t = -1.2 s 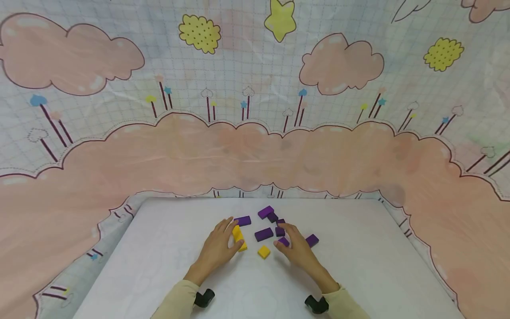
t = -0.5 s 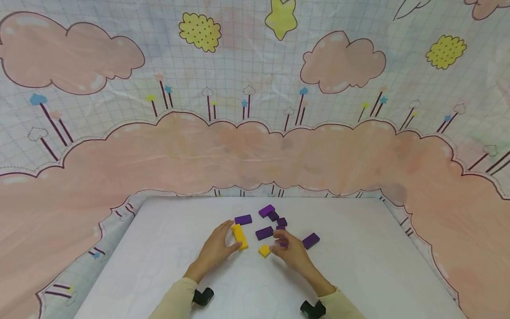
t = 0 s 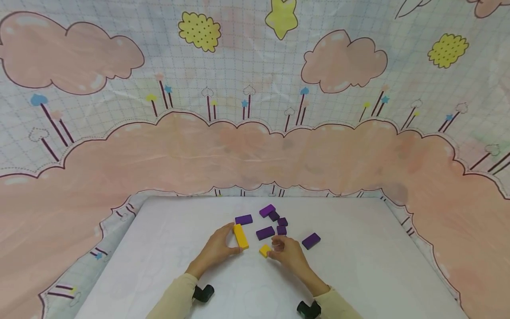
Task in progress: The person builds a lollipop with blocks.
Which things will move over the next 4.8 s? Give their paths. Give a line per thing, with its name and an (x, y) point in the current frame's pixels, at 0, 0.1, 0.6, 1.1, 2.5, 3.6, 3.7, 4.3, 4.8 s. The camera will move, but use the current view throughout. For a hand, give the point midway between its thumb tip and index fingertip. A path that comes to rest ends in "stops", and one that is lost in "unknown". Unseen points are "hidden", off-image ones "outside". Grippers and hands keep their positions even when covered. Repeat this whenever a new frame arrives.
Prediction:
long yellow block: (241, 237) (241, 237) (241, 236) (241, 237) (250, 247) (260, 264) (260, 266) (267, 277) (269, 281)
small yellow cube: (265, 251) (265, 251) (265, 250) (265, 251) (273, 249) (273, 244) (273, 244) (270, 244) (268, 249)
left hand: (233, 236) (233, 236) (234, 237) (234, 238) (244, 247) (252, 263) (253, 265) (260, 275) (263, 278)

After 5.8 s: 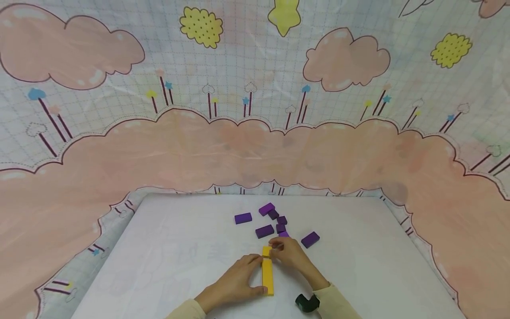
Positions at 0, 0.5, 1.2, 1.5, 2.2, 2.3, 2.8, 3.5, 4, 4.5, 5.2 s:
right hand: (264, 249) (263, 252) (263, 253) (263, 253) (263, 253) (263, 253) (264, 250) (279, 238) (283, 234) (274, 229) (264, 228)

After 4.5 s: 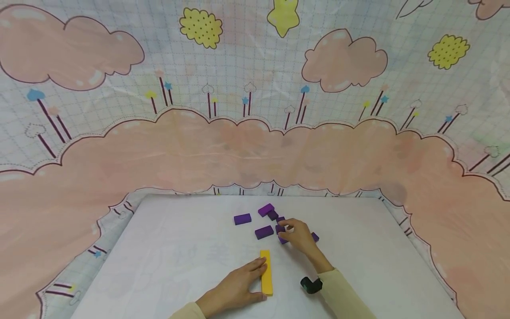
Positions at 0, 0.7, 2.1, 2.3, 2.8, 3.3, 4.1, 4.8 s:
dark purple rectangular block: (264, 232) (264, 232) (268, 236) (269, 237) (270, 240) (270, 245) (267, 247) (266, 250)
right hand: (273, 229) (264, 228) (266, 235) (267, 237) (268, 241) (268, 245) (266, 248) (264, 249)

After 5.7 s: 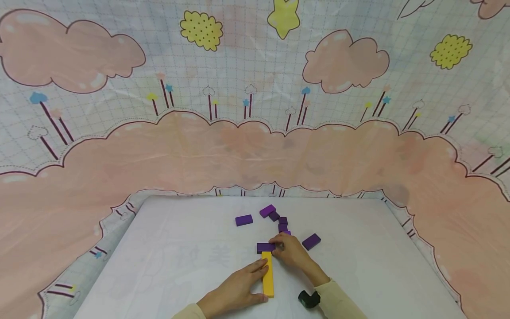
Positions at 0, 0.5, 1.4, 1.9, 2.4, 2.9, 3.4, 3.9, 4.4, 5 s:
right hand: (266, 248) (265, 247) (276, 237) (285, 232) (285, 232) (285, 234) (285, 235) (284, 236) (283, 235) (279, 233)

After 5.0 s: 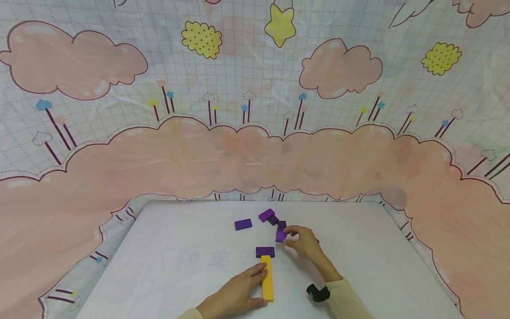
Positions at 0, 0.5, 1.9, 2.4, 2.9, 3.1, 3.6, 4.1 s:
bright purple cube: (280, 237) (272, 238) (262, 240) stops
right hand: (278, 237) (270, 237) (259, 239) stops

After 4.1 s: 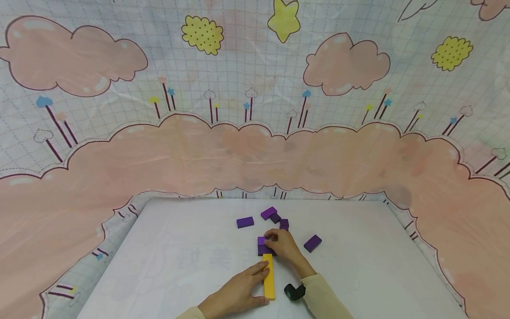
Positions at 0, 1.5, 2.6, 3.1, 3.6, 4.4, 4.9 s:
right hand: (259, 239) (262, 233) (277, 228) (281, 228) stops

